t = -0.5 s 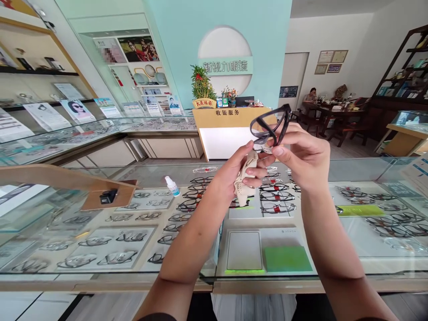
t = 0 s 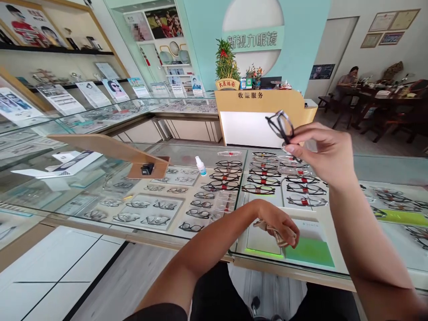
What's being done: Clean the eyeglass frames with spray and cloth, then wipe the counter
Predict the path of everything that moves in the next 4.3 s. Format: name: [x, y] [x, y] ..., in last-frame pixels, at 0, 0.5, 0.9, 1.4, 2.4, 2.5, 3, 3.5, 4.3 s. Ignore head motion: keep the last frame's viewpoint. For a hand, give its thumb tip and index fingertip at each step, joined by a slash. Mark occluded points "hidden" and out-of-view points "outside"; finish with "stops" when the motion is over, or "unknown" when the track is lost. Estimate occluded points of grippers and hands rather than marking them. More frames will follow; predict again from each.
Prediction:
black-framed eyeglasses: [281, 128] [233, 156] stops
clear pink-framed eyeglasses: [229, 153] [229, 153] [229, 153] [228, 153] [277, 149] [277, 161] [278, 170] [284, 172] [292, 174]
beige cleaning cloth: [276, 233] [266, 229] [263, 227] [267, 227] [269, 188] [266, 187] [270, 186] [276, 172] [271, 169]
left hand: [291, 251]/[293, 248] [281, 249]/[279, 243] [283, 248]/[281, 245] [289, 243]/[287, 243] [283, 179]/[281, 187] [278, 166]/[278, 174] [285, 174]/[280, 178] [290, 178]/[281, 172] [282, 170]/[278, 168]
right hand: [285, 149]/[290, 145] [236, 158]/[236, 157] [231, 158]/[230, 160] [228, 153]/[230, 154] [288, 163]/[277, 157] [297, 175]/[285, 164] [293, 185]/[282, 173] [290, 175]/[287, 176] [297, 175]/[297, 178]

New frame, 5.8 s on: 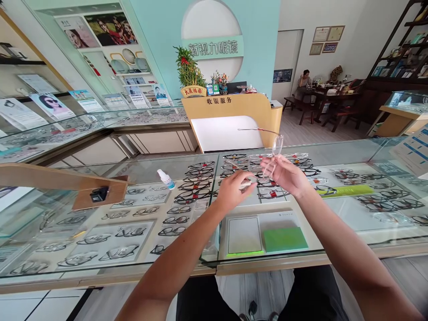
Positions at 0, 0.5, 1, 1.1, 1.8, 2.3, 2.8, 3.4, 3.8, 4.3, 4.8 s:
clear pink-framed eyeglasses: [274, 154] [289, 152] [288, 152] [287, 153] [275, 157] [260, 167] [251, 176] [259, 170] [262, 167] stops
beige cleaning cloth: [245, 185] [266, 226] [256, 229] stops
small white spray bottle: [167, 179] [167, 179] [175, 173] [176, 172] [192, 161] [230, 177] [236, 176] [240, 181] [215, 167] [202, 159] [165, 173]
left hand: [255, 184]/[254, 179] [268, 239]/[271, 230] [178, 159]/[162, 150] [172, 165]/[150, 158] [189, 147]/[195, 157] [221, 157]/[235, 180] [244, 172]/[239, 178] [252, 180]/[245, 182] [222, 163]/[222, 169] [210, 157]/[208, 161] [180, 169]/[175, 168]
right hand: [276, 158]/[275, 163] [294, 152]/[295, 152] [291, 154]/[293, 155] [291, 155]/[293, 156] [277, 164]/[279, 165] [262, 174]/[263, 175] [254, 183]/[254, 183] [262, 172]/[263, 174] [264, 168]/[267, 171] [266, 167]/[266, 170] [269, 165]/[269, 168]

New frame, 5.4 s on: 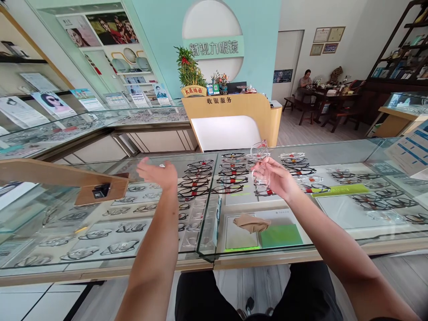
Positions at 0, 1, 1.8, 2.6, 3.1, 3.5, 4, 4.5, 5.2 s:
clear pink-framed eyeglasses: [261, 162] [261, 161] [253, 166] stops
beige cleaning cloth: [252, 224] [249, 198] [245, 183] [245, 188] [248, 190] [250, 191] [249, 187] [252, 193] [251, 191]
left hand: [169, 163]/[155, 160] [255, 187]/[248, 192] [245, 173]/[246, 177] [248, 176]/[250, 178] [253, 185]/[254, 181] [257, 186]/[257, 182] [252, 184]/[254, 180] [258, 184]/[255, 183] [253, 181]/[259, 181]
right hand: [264, 163]/[265, 165] [266, 162]/[265, 164] [256, 170]/[257, 172] [257, 169]/[258, 171] [256, 169]/[257, 170] [254, 170]/[255, 171] [257, 167]/[257, 170] [253, 171]/[256, 174] [257, 167]/[260, 174]

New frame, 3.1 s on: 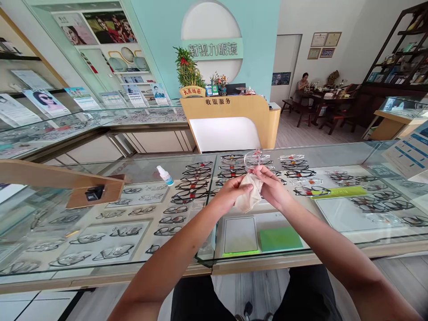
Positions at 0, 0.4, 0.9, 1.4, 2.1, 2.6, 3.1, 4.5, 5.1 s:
clear pink-framed eyeglasses: [254, 168] [253, 168] [256, 166] [254, 167] [256, 168] [253, 169] [254, 168] [244, 185] [242, 189]
beige cleaning cloth: [249, 193] [251, 195] [250, 191] [253, 196] [252, 194] [249, 194] [251, 194] [238, 178] [234, 178]
left hand: [254, 188]/[255, 184] [258, 189]/[258, 185] [253, 187]/[255, 182] [260, 187]/[256, 186] [254, 185]/[259, 184] [255, 181]/[251, 179] [259, 187]/[256, 179] [239, 171]/[238, 170] [238, 171]/[239, 173]
right hand: [257, 171]/[258, 173] [256, 173]/[256, 173] [259, 170]/[259, 172] [255, 175]/[257, 177] [259, 170]/[261, 177] [254, 175]/[255, 180] [256, 171]/[259, 178] [245, 184]/[250, 189] [239, 191]/[237, 195]

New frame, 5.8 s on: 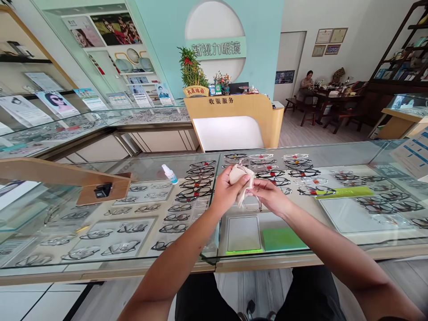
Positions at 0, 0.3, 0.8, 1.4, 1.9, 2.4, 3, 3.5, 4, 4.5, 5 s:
clear pink-framed eyeglasses: [249, 190] [250, 190] [248, 194] [255, 169] [251, 166] [263, 161] [263, 158] [252, 181] [239, 123] [235, 117] [244, 114]
beige cleaning cloth: [241, 181] [242, 182] [241, 184] [237, 176] [244, 174] [260, 195] [265, 236] stops
left hand: [250, 175]/[244, 173] [239, 168]/[241, 178] [241, 169]/[241, 180] [232, 163]/[239, 164] [239, 165]/[251, 163] [260, 186]/[266, 193] [252, 182]/[244, 162] [258, 192]/[247, 166] [232, 137]/[193, 109] [230, 133]/[180, 100] [236, 134]/[192, 95]
right hand: [247, 188]/[243, 190] [249, 185]/[247, 189] [247, 189]/[244, 191] [256, 178]/[257, 184] [252, 179]/[252, 184] [271, 167]/[270, 170] [273, 167]/[272, 174] [263, 188]/[263, 196] [270, 147]/[283, 109] [258, 137]/[280, 98] [262, 133]/[284, 95]

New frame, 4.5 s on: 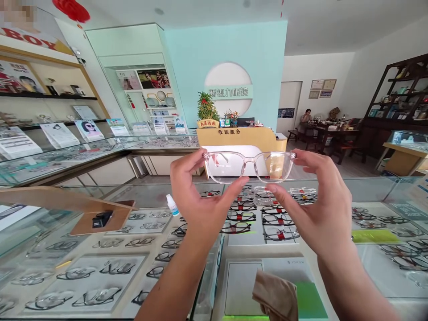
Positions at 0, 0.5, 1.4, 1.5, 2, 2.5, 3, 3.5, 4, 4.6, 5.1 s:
clear pink-framed eyeglasses: [249, 166] [256, 162] [255, 163] [255, 163] [255, 163] [255, 165] [255, 165] [256, 162] [251, 162] [258, 166] [259, 168]
left hand: [243, 178]/[202, 152] [247, 178]/[212, 147] [248, 178]/[214, 148] [248, 179]/[214, 148] [249, 180]/[215, 148] [248, 179]/[221, 149] [248, 179]/[222, 148] [248, 178]/[217, 147] [245, 174]/[211, 147] [251, 179]/[217, 149] [253, 181]/[218, 151]
right hand: [270, 185]/[290, 152] [274, 180]/[293, 148] [270, 180]/[286, 155] [270, 180]/[287, 156] [271, 180]/[286, 156] [268, 180]/[283, 158] [268, 180]/[283, 160] [270, 179]/[288, 154] [284, 174]/[289, 151] [304, 160]/[293, 157] [306, 159]/[293, 154]

